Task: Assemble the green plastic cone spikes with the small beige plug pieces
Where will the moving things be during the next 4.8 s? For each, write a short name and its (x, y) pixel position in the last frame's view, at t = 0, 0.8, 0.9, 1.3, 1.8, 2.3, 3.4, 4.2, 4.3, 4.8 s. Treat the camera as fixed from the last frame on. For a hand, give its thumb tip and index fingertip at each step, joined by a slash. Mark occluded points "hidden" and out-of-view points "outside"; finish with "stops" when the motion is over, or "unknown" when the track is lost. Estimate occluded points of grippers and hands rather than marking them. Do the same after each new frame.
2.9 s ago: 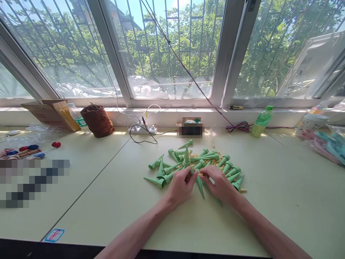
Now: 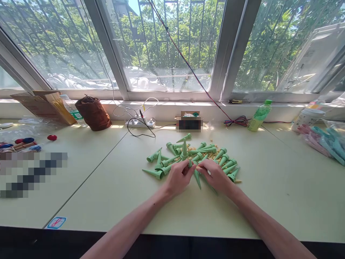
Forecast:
left hand: (195, 166)/(192, 171) (199, 166)/(198, 167) (199, 166)/(198, 167) (199, 165)/(197, 167) (198, 165)/(197, 167) (198, 165)/(196, 166) (199, 167)/(196, 169) stops
right hand: (198, 168)/(199, 172) (202, 165)/(205, 174) (202, 164)/(206, 174) (202, 165)/(203, 172) (200, 168)/(200, 170) (200, 168)/(199, 168) (200, 169)/(199, 171) (200, 167)/(202, 173) stops

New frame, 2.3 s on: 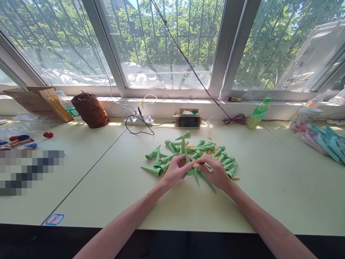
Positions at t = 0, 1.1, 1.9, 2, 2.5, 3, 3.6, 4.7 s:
green plastic cone spike: (187, 157) (188, 159) (189, 159) (189, 159) (189, 160) (190, 162) (189, 161) (191, 165)
right hand: (198, 165)/(197, 166) (198, 166)/(197, 168) (198, 164)/(200, 170) (198, 164)/(198, 168) (199, 164)/(200, 169) stops

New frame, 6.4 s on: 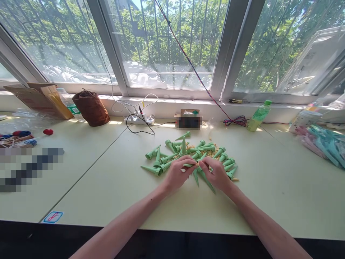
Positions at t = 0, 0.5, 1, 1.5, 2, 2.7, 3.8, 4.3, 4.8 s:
green plastic cone spike: (189, 165) (189, 166) (190, 167) (191, 168) (190, 168) (191, 168) (166, 146) stops
left hand: (197, 166)/(199, 167) (197, 167)/(197, 169) (197, 167)/(198, 170) (197, 167)/(199, 169) (196, 167)/(199, 167) (195, 167)/(198, 168) (169, 145)/(168, 146) stops

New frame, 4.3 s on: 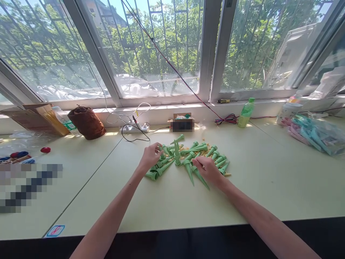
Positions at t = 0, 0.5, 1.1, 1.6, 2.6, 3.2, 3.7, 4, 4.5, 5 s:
left hand: (163, 150)/(163, 149) (165, 150)/(164, 150) (167, 150)/(167, 152) (168, 147)/(166, 147) (192, 168)/(192, 161) (192, 170)/(191, 166) (192, 167)/(190, 160) (193, 165)/(192, 159) (195, 168)/(193, 160) (194, 165)/(190, 160)
right hand: (194, 160)/(199, 169) (193, 160)/(199, 169) (194, 160)/(200, 170) (194, 160)/(200, 170) (198, 150)/(199, 154) (201, 149)/(201, 153) (203, 165)/(205, 166) (203, 164)/(206, 167) (197, 152)/(197, 154) (194, 153)/(191, 154)

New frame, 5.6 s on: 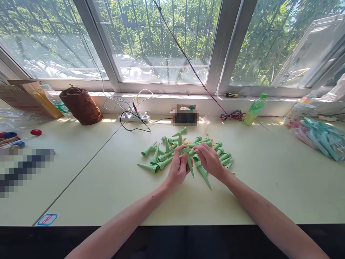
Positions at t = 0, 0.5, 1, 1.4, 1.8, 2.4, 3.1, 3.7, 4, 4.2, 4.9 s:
green plastic cone spike: (190, 163) (188, 155) (187, 153) (188, 154) (189, 155) (188, 155) (188, 157) (193, 169) (196, 172) (197, 172) (193, 173)
left hand: (188, 154)/(189, 150) (192, 158)/(189, 149) (192, 157)/(187, 150) (193, 158)/(189, 150) (193, 158)/(191, 152) (192, 158)/(188, 151) (192, 159)/(190, 153) (193, 158)/(191, 157) (194, 156)/(195, 164) stops
right hand: (198, 151)/(193, 152) (199, 153)/(194, 155) (198, 153)/(194, 156) (198, 151)/(194, 155) (198, 152)/(194, 155) (195, 153)/(194, 156) (194, 153)/(202, 162) (194, 153)/(200, 164) (194, 153)/(201, 164) (193, 154)/(201, 165) (191, 156)/(199, 166)

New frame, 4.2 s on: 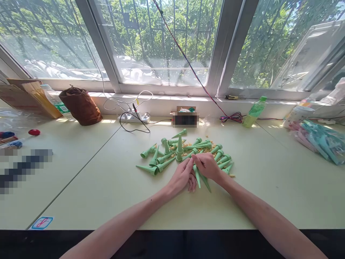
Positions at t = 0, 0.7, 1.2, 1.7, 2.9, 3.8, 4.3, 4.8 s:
green plastic cone spike: (197, 175) (193, 175) (190, 176) (189, 176) (187, 165) (189, 160) stops
left hand: (196, 159)/(198, 166) (194, 158)/(196, 166) (194, 157)/(193, 167) (193, 157)/(192, 165) (187, 156)/(187, 160) (189, 160)/(188, 156) (180, 153)/(185, 164) (184, 152)/(186, 165)

